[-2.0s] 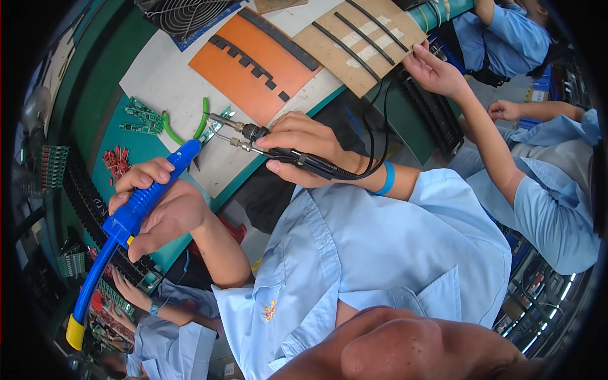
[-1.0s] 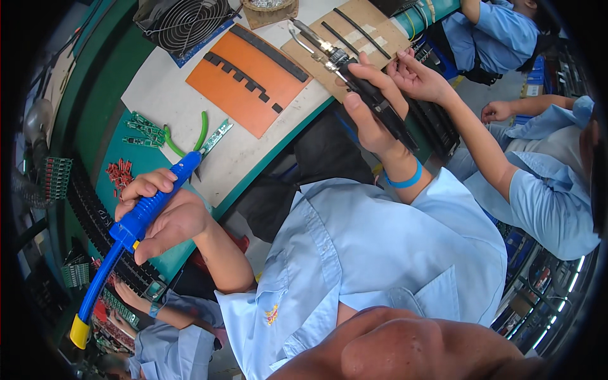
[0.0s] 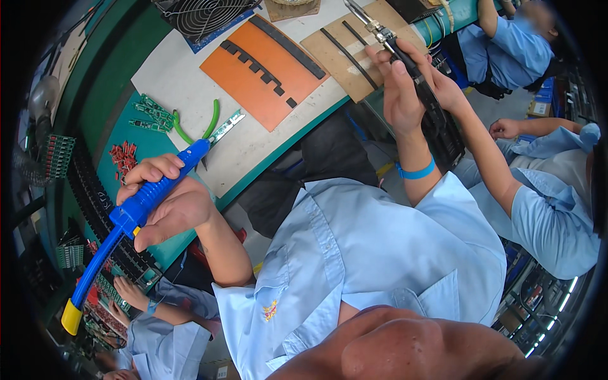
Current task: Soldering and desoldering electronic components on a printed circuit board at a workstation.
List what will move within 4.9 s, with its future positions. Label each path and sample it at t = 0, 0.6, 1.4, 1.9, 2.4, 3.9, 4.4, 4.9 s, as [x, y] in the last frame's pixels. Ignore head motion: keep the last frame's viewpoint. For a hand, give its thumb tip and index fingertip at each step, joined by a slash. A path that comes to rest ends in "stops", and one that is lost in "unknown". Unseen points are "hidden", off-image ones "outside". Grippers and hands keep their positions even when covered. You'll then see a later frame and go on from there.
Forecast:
black soldering iron: [403, 59] [312, 65] [397, 49] [289, 139] [286, 133] [296, 143] stops
left hand: [141, 262]/[129, 184] [145, 260]/[133, 184] [142, 261]/[134, 185] [142, 260]/[131, 180] [147, 268]/[133, 186] [158, 278]/[133, 187] unknown
right hand: [391, 63]/[391, 39] [306, 79]/[297, 50] [386, 54]/[387, 30] [281, 154]/[272, 125] [284, 155]/[273, 123] [292, 159]/[276, 134] stops

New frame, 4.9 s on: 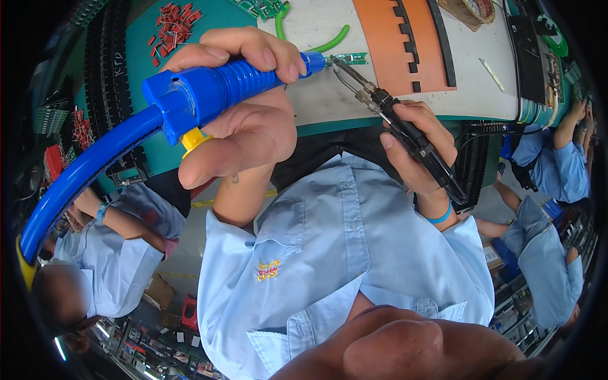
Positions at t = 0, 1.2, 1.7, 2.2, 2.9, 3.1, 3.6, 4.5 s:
blue desoldering pump: hidden [179, 104] [184, 106] [182, 104] [183, 98] [165, 114] [199, 146] [319, 170]
black soldering iron: [401, 123] [401, 125] [403, 125] [400, 127] [398, 126] [405, 122] [434, 119] [331, 138]
right hand: [383, 137]/[392, 105] [385, 136]/[395, 105] [387, 137]/[396, 107] [384, 138]/[393, 106] [383, 138]/[391, 105] [388, 139]/[402, 106] [418, 133]/[434, 100] [332, 178]/[327, 149]

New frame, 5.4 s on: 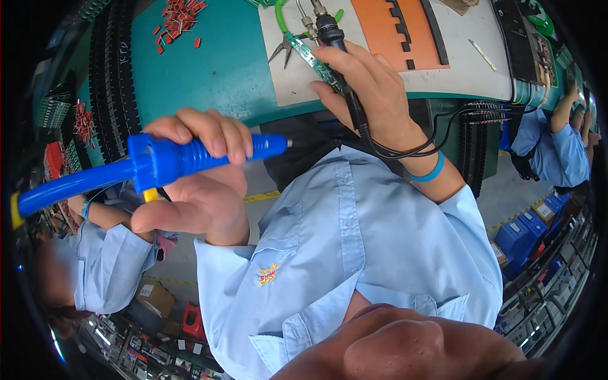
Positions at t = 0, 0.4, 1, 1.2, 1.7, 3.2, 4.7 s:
blue desoldering pump: [155, 161] [149, 93] [148, 73] [146, 71] [144, 69] [170, 64] [234, 94]
black soldering iron: [340, 62] [426, 86] [414, 94] [410, 93] [409, 91] [407, 93] [366, 67]
left hand: [133, 257]/[177, 135] [117, 212]/[185, 45] [111, 193]/[189, 26] [113, 192]/[191, 23] [111, 195]/[192, 18] [126, 197]/[229, 15] [278, 93]/[258, 91]
right hand: [330, 81]/[319, 51] [408, 106]/[424, 66] [419, 109]/[411, 77] [412, 107]/[405, 75] [411, 105]/[403, 72] [408, 107]/[401, 76] [334, 82]/[342, 54]

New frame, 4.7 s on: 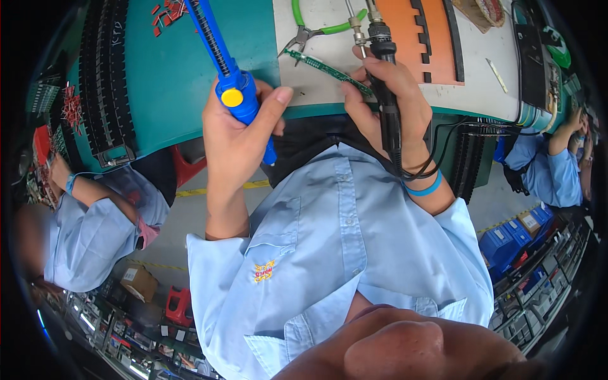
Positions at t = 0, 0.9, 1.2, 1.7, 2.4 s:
blue desoldering pump: [237, 88] [233, 76] [232, 76] [230, 78] [227, 87]
black soldering iron: [385, 76] [415, 84] [419, 87] [419, 95] [416, 91]
long narrow green circuit board: [328, 69] [338, 112] [342, 117] [348, 124] [346, 128]
left hand: [286, 91]/[263, 86] [289, 68]/[280, 74] [290, 67]/[279, 75] [290, 74]/[271, 78] [291, 83]/[267, 83]
right hand: [347, 86]/[363, 59] [355, 103]/[397, 56] [358, 104]/[402, 61] [361, 107]/[400, 75] [363, 104]/[400, 76]

